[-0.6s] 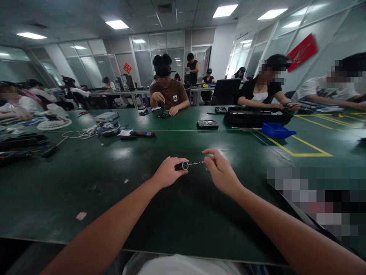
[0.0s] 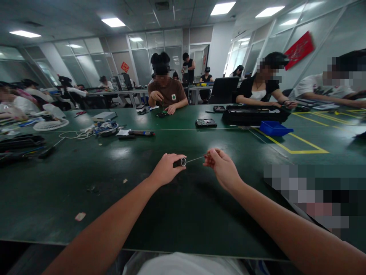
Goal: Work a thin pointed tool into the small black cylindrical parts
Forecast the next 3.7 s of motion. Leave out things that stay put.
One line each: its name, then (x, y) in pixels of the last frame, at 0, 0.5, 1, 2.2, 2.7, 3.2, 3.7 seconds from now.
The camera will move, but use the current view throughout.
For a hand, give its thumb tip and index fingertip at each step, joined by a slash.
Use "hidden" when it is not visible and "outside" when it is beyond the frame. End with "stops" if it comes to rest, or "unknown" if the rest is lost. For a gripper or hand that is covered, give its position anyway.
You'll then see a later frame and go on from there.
left hand: (185, 167)/(187, 158) (185, 169)/(188, 159) (186, 171)/(188, 161) (182, 161)/(181, 154) (186, 168)/(185, 165) (188, 171)/(189, 168) (186, 171)/(186, 169)
right hand: (210, 148)/(208, 153) (203, 154)/(201, 156) (207, 153)/(204, 155) (205, 154)/(204, 157) stops

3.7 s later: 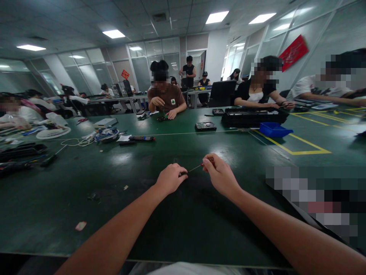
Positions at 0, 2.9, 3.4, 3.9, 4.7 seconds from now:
thin red-handled screwdriver: (202, 165) (200, 168) (199, 168) (198, 168) (200, 172)
black cylindrical part with silver rim: hidden hidden hidden (72, 169) (177, 163)
right hand: (205, 159)/(203, 162) (202, 162)/(199, 166) (202, 162)/(200, 166) (201, 162)/(198, 166) (199, 163)/(200, 169)

